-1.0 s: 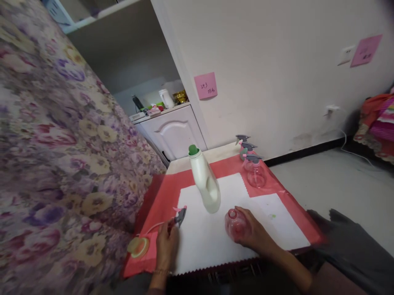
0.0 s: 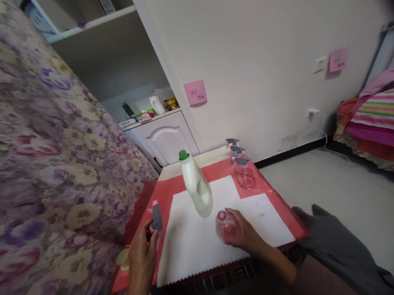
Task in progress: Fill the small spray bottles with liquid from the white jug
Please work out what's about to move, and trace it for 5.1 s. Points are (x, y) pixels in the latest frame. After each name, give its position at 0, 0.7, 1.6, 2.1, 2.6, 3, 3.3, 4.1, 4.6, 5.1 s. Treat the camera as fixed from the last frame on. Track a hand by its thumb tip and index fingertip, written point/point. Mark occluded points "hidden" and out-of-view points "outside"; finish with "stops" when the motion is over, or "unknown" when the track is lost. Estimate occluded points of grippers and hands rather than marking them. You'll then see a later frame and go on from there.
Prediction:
gray and pink trigger spray head: (156, 218) (164, 215) (208, 204) (214, 207) (216, 209) (214, 208) (215, 208) (216, 212) stops
left hand: (157, 230)/(154, 220) (178, 220)/(167, 203) (217, 212)/(215, 205) (225, 216)/(221, 210) (223, 216)/(221, 211) (223, 217)/(221, 212) (224, 218)/(222, 213) (224, 220)/(223, 216) stops

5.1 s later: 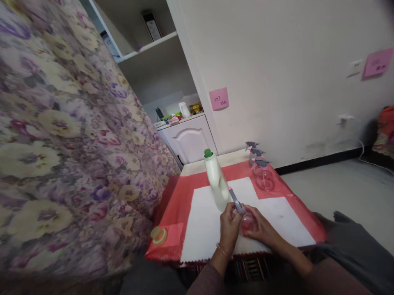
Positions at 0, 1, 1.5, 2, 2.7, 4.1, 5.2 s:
left hand: (243, 210)/(242, 208) (243, 214)/(242, 211) (241, 214)/(241, 206) (239, 214)/(239, 208) (244, 209)/(240, 207) (239, 211)/(237, 207) (241, 197)/(240, 204)
right hand: (246, 232)/(243, 206) (246, 233)/(244, 206) (240, 219)/(237, 200) (237, 213)/(235, 205) (241, 212)/(240, 201) (239, 210)/(237, 207) (238, 211)/(237, 205)

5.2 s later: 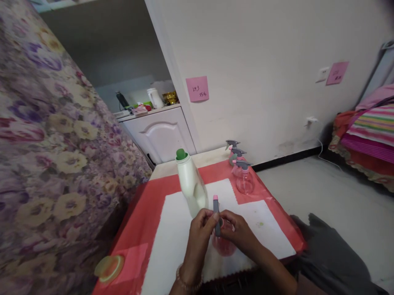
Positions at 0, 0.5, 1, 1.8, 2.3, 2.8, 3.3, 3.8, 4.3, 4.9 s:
clear pink spray bottle: (225, 242) (225, 242) (226, 242) (225, 243) (224, 243) (223, 243) (224, 244) (224, 242) (233, 234) (233, 230)
gray and pink trigger spray head: (217, 216) (217, 216) (218, 216) (218, 217) (217, 217) (216, 217) (217, 218) (218, 217) (226, 209) (228, 208)
left hand: (219, 214)/(218, 221) (220, 214)/(218, 223) (222, 215)/(219, 222) (220, 215)/(218, 226) (220, 215)/(218, 227) (219, 215)/(217, 225) (212, 216)/(215, 226) (212, 226)/(217, 225) (221, 238)/(223, 236) (230, 239)/(224, 224)
right hand: (215, 231)/(214, 222) (215, 231)/(214, 222) (217, 230)/(214, 222) (218, 226)/(218, 223) (217, 226)/(218, 224) (217, 232)/(215, 222) (218, 229)/(215, 223) (223, 245)/(218, 218) (241, 224)/(234, 210) (236, 242)/(235, 213)

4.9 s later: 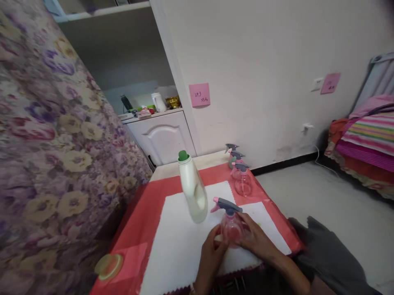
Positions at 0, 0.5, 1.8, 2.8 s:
clear pink spray bottle: (232, 229) (236, 226) hidden (252, 201)
gray and pink trigger spray head: (227, 206) (231, 204) hidden (252, 180)
left hand: (228, 239)/(223, 225) (226, 239)/(225, 225) (212, 243)/(214, 237) (189, 258)/(191, 248)
right hand: (235, 241)/(234, 214) (239, 231)/(239, 208) unknown

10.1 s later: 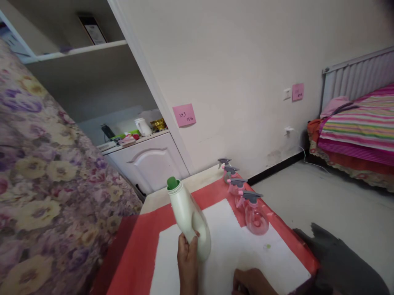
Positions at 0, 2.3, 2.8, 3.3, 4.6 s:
clear pink spray bottle: (257, 219) (239, 272) (240, 269) (236, 273) hidden
gray and pink trigger spray head: (251, 197) (227, 249) (227, 248) (216, 246) hidden
right hand: outside/(234, 294) (239, 269)/(234, 248) (237, 269)/(233, 247) (229, 293)/(231, 249) unknown

